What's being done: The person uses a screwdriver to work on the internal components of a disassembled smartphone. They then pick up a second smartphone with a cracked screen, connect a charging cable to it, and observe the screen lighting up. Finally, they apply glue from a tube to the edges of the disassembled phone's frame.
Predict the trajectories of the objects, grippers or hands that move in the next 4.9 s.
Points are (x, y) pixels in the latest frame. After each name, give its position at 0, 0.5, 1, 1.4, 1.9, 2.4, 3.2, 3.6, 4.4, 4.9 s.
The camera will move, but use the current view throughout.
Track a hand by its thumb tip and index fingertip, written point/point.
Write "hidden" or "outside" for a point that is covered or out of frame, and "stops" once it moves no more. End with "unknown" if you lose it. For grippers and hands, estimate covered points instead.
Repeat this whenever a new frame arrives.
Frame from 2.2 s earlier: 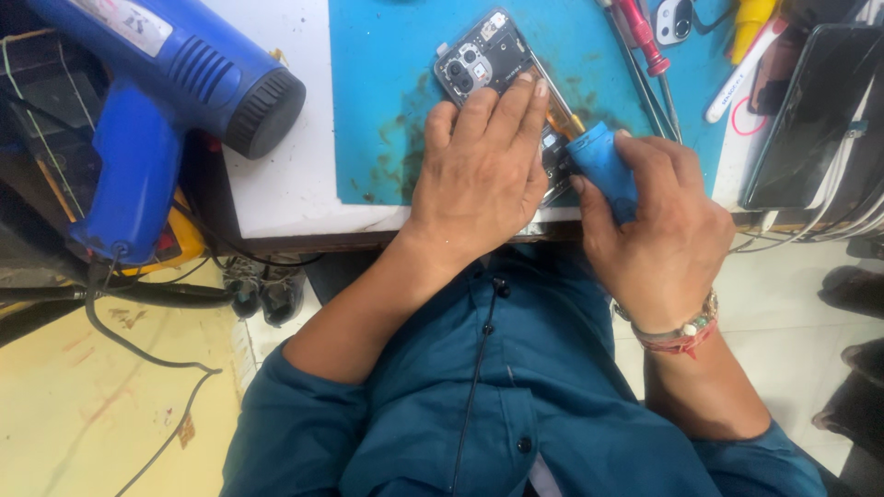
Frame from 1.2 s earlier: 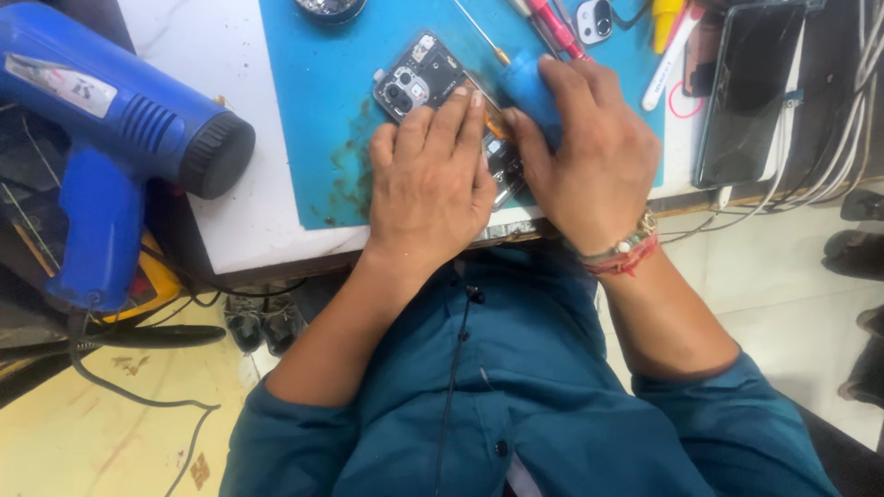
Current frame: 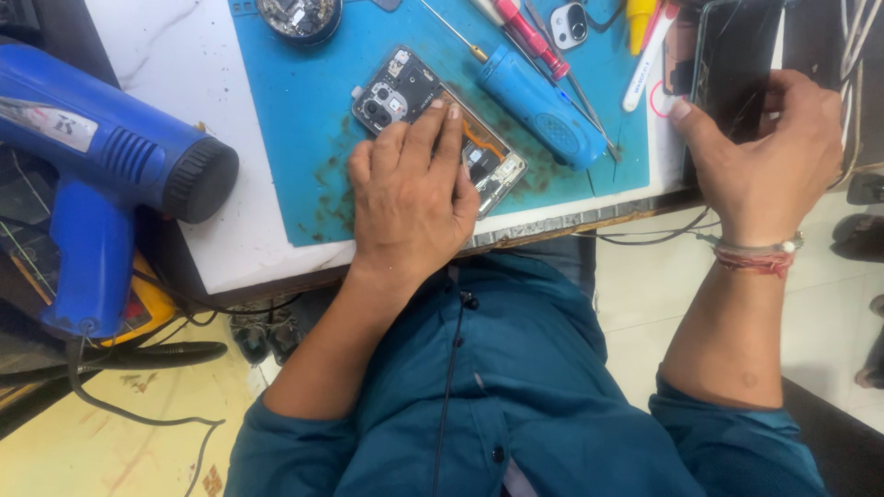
smartphone with cracked screen: (733, 77) (734, 74) (753, 72) (754, 83) (743, 116) (722, 114) stops
right hand: (689, 136)/(764, 95) (686, 136)/(762, 95) (705, 130)/(788, 92) (705, 141)/(813, 96) (703, 157)/(820, 119) (685, 161)/(777, 111) (689, 158)/(775, 111) (689, 161)/(772, 110) (692, 163)/(769, 116) (692, 164)/(765, 121)

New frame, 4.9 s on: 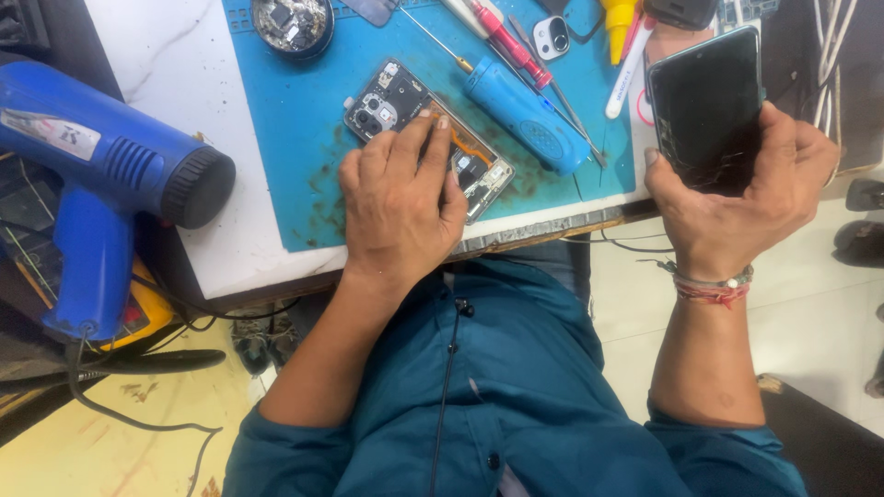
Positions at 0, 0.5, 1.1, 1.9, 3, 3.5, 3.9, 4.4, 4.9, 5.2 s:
smartphone with cracked screen: (707, 117) (724, 122) (673, 126) (677, 114) stops
left hand: (448, 177)/(441, 122) (491, 201)/(499, 142) (630, 201)/(625, 183) (628, 201)/(621, 198) (626, 203)/(628, 191) (626, 202)/(628, 191) (626, 201)/(628, 188) (627, 202)/(628, 189) (628, 201)/(631, 186) (625, 205)/(599, 210)
right hand: (676, 167)/(743, 123) (659, 159)/(769, 115) (656, 207)/(648, 190) (657, 195)/(652, 186) (655, 197)/(646, 190) stops

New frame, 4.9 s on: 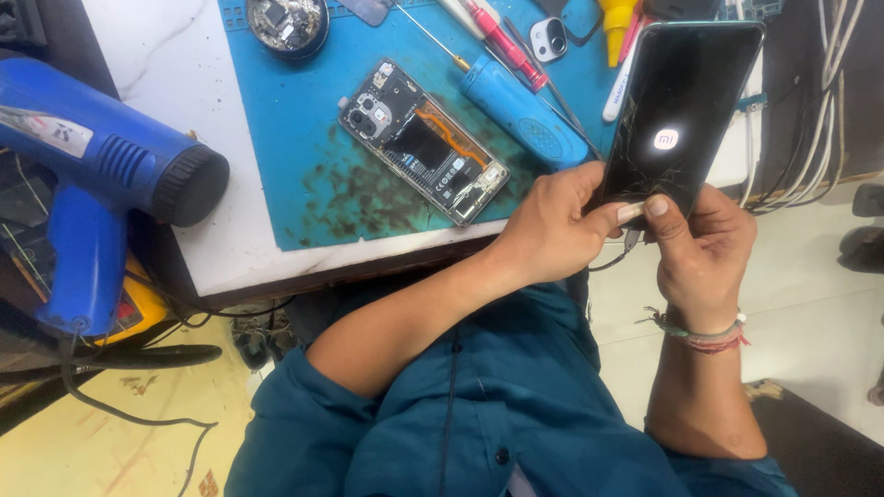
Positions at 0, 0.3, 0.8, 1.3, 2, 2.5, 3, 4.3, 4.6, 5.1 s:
smartphone with cracked screen: (677, 120) (682, 120) (670, 124) (677, 130) (676, 124) (644, 167) (652, 156) (710, 100) (697, 107) (691, 111)
disassembled smartphone: (425, 141) (425, 141) (425, 141) (410, 153) (395, 164) stops
silver camera lens cover: (548, 39) (548, 39) (548, 39) (548, 39) (548, 39) (548, 39) (548, 39) (370, 175) (343, 192) (334, 194)
left hand: (628, 206)/(631, 191) (624, 210)/(599, 214) (618, 213)/(607, 209) (631, 219)/(598, 196) (613, 215)/(614, 193) (616, 221)/(607, 212) (618, 221)/(595, 219) (650, 214)/(655, 186) (636, 212)/(648, 170) (644, 207)/(644, 177)
right hand: (655, 201)/(647, 199) (658, 200)/(649, 199) (635, 204)/(665, 178) (390, 240)/(401, 132) (407, 219)/(382, 163) outside (541, 19)/outside (360, 189)/(353, 171) (321, 199)/(318, 184) (315, 220)/(304, 195)

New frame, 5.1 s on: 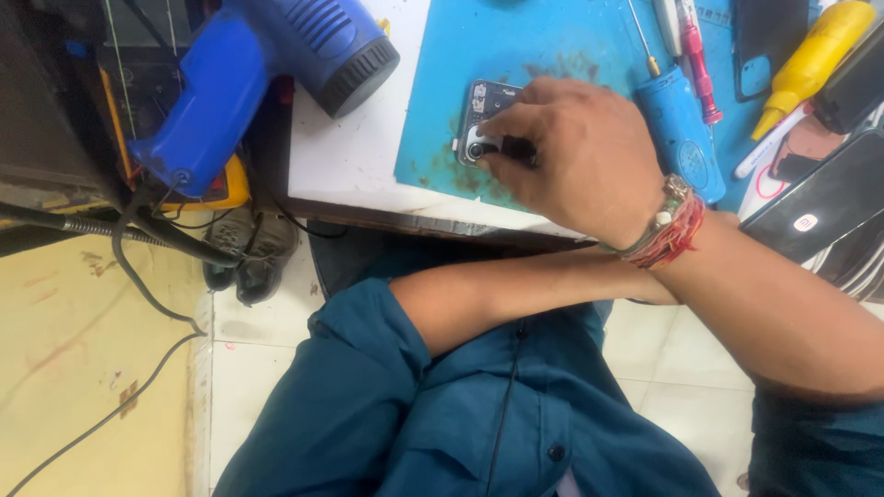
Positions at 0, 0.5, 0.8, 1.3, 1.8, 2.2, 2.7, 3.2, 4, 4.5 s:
smartphone with cracked screen: (823, 207) (823, 212) (823, 219) (825, 220) (823, 219) (826, 218) (832, 220) (848, 218) (841, 209) (841, 209)
phone back panel with camera cutout: (768, 34) (768, 34) (768, 34) (768, 34) (768, 34) (768, 34) (768, 34) (768, 34) (768, 34) (763, 54)
white charging cable: hidden hidden (711, 293) (713, 294) (714, 295) (716, 294) (716, 297) (751, 293) (788, 285) (788, 285)
left hand: (738, 272)/(744, 246) (738, 264)/(721, 243) (742, 266)/(717, 251) (749, 268)/(720, 254) (747, 268)/(720, 256) (750, 269)/(716, 257) (753, 271)/(721, 261) (753, 294)/(745, 252) (576, 289)/(585, 221) (523, 206)/(504, 119)
right hand: (492, 161)/(493, 132) (504, 333)/(496, 282) (569, 337)/(588, 321) (620, 332)/(644, 329) (620, 331)/(639, 325) (626, 329)/(648, 326) (811, 282)/(866, 265) (832, 266)/(827, 255) (759, 195)/(792, 185) (750, 54)/(771, 47)

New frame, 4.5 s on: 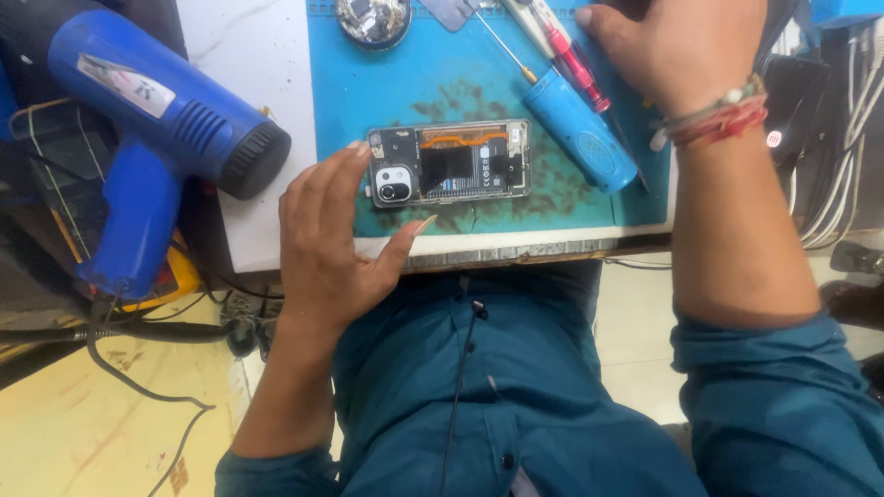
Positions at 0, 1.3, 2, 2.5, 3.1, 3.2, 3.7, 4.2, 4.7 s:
phone back panel with camera cutout: (628, 11) (491, 22) (457, 48) stops
yellow and blue glue tube: hidden hidden (468, 268) (408, 262) (544, 191) (550, 200) (591, 178) (581, 186) (475, 248)
left hand: (419, 222)/(363, 153) (474, 102)/outside (393, 218)/(431, 206) (358, 231)/(351, 243) (434, 209)/(389, 126) (435, 205)/(345, 123) (475, 185)/(445, 139) (440, 126)/(410, 78) (397, 236)/(411, 222)
right hand: (609, 17)/(628, 4) (610, 34)/outside (508, 251)/(453, 237) (460, 281)/(446, 277) (552, 228)/(576, 198) (558, 233)/(582, 202) (600, 215)/(620, 183) (594, 221)/(607, 187) (505, 262)/(492, 229)

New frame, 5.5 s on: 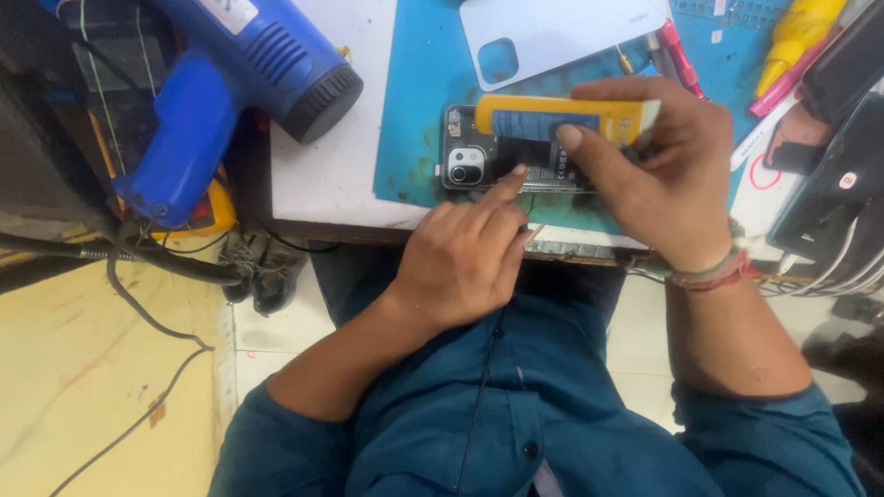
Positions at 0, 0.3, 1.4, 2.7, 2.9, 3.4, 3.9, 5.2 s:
yellow and blue glue tube: (564, 120) (556, 109) (711, 139) (609, 171) (530, 135) (484, 155) (505, 208) (714, 220)
left hand: (524, 237)/(513, 229) (527, 229)/(516, 218) (530, 230)/(514, 227) (432, 211)/(419, 205) (459, 194)/(412, 180) (456, 185)/(412, 184) (449, 196)/(414, 186) (377, 185)/(393, 210)
right hand: (576, 138)/(589, 111) (554, 111)/(566, 86) (719, 151)/(735, 121) (618, 186)/(636, 163) (539, 146)/(556, 126) (514, 179)/(495, 151) (533, 235)/(512, 208) (721, 252)/(729, 238)

